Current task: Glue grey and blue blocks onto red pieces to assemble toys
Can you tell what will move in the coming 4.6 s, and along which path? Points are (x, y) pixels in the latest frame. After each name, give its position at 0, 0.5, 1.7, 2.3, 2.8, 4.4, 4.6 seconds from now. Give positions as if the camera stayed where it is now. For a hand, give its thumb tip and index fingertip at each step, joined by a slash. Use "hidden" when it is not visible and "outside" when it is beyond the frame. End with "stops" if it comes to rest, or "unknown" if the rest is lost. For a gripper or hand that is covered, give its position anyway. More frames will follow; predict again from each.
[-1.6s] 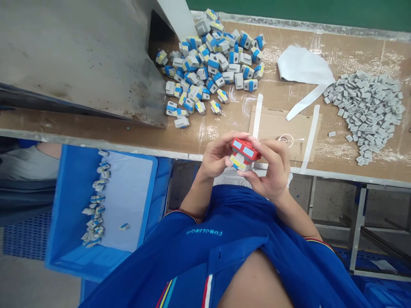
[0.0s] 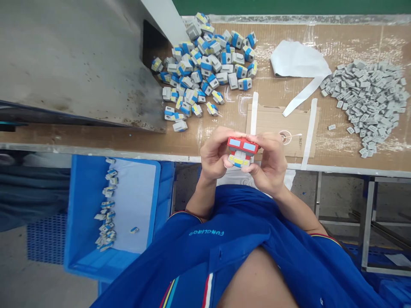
red toy with grey, blue and yellow block: (241, 151) (239, 145) (241, 146) (387, 67) (394, 34) hidden outside
left hand: (230, 162)/(241, 137) (227, 157)/(239, 134) (240, 159)/(237, 147) (230, 132)/(229, 135) (207, 120)/(203, 135) (198, 85)/(191, 95) (204, 121)/(200, 117)
right hand: (246, 171)/(249, 139) (241, 163)/(245, 128) (242, 154)/(242, 154) (369, 77)/(358, 82) (386, 38)/(388, 44) unknown

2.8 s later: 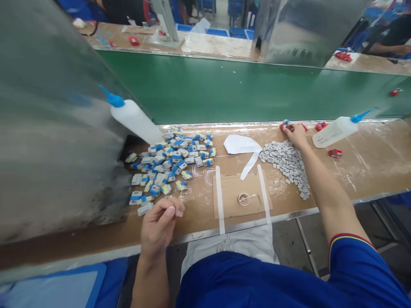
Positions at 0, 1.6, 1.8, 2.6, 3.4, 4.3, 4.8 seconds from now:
red toy with grey, blue and yellow block: (286, 127) hidden (277, 106) (277, 106) hidden hidden hidden
left hand: (176, 205)/(173, 218) (168, 196)/(163, 195) (171, 225)/(169, 212) (203, 297)/(214, 270) (202, 289)/(212, 271) (202, 287)/(206, 275) (202, 278)/(206, 268)

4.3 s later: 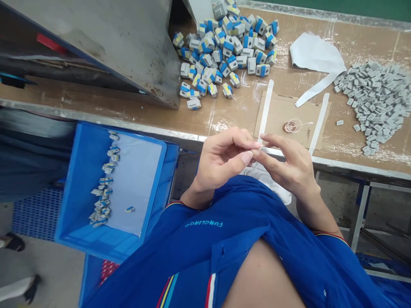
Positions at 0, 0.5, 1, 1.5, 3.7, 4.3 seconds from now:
left hand: (257, 155)/(256, 155) (254, 152)/(257, 150) (253, 154)/(260, 149) (277, 179)/(274, 159) (271, 159)/(260, 152) (271, 158)/(263, 149)
right hand: (261, 159)/(244, 155) (264, 157)/(245, 149) (260, 163)/(249, 155) (270, 167)/(269, 169) unknown

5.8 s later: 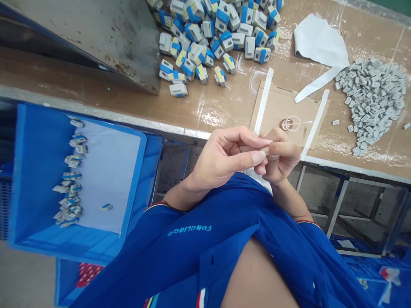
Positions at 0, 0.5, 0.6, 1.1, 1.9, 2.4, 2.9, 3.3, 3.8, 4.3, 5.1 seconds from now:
left hand: (271, 158)/(264, 151) (273, 158)/(263, 152) (272, 158)/(263, 152) (274, 156)/(266, 151) (278, 158)/(275, 153) (275, 157)/(276, 152) (272, 153)/(272, 148) (271, 145)/(269, 139) (267, 140)/(264, 125) (257, 134)/(267, 128) (253, 125)/(260, 127)
right hand: (262, 155)/(257, 159) (258, 155)/(255, 161) (257, 154)/(257, 162) (260, 157)/(260, 157) (262, 159)/(263, 156) (251, 162)/(253, 156) unknown

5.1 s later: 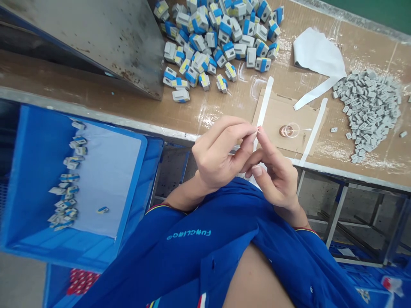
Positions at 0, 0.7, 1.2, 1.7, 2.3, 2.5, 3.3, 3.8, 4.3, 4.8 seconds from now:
left hand: (254, 133)/(260, 135) (251, 136)/(255, 133) (252, 136)/(257, 135) (254, 137)/(260, 137) (253, 138)/(260, 138) (253, 138)/(262, 133) (252, 140)/(259, 144) (253, 142)/(259, 144) (253, 143)/(256, 145) (252, 141)/(253, 145)
right hand: (250, 173)/(257, 128) (249, 171)/(252, 127) (252, 169)/(254, 128) (257, 169)/(256, 132) (259, 168)/(256, 132) (257, 166)/(256, 130) (260, 166)/(254, 133) (261, 167)/(255, 137) (262, 167)/(253, 143) (261, 166)/(250, 143)

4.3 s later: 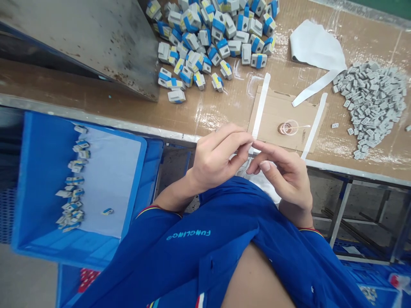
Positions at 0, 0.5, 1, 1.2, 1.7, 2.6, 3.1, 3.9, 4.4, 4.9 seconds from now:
left hand: (249, 142)/(252, 144) (248, 140)/(249, 144) (249, 144)/(254, 143) (248, 143)/(253, 143) (245, 139)/(249, 140) (117, 161)/(118, 161) (105, 163)/(102, 162) (262, 198)/(265, 200) (267, 193)/(263, 194) (258, 180)/(254, 185)
right hand: (259, 167)/(248, 142) (258, 166)/(245, 143) (257, 166)/(248, 140) (257, 168)/(248, 139) (260, 164)/(250, 138) (261, 165)/(248, 164) (240, 264)/(253, 236) (258, 187)/(249, 180) (257, 183)/(247, 174) (249, 176)/(247, 173)

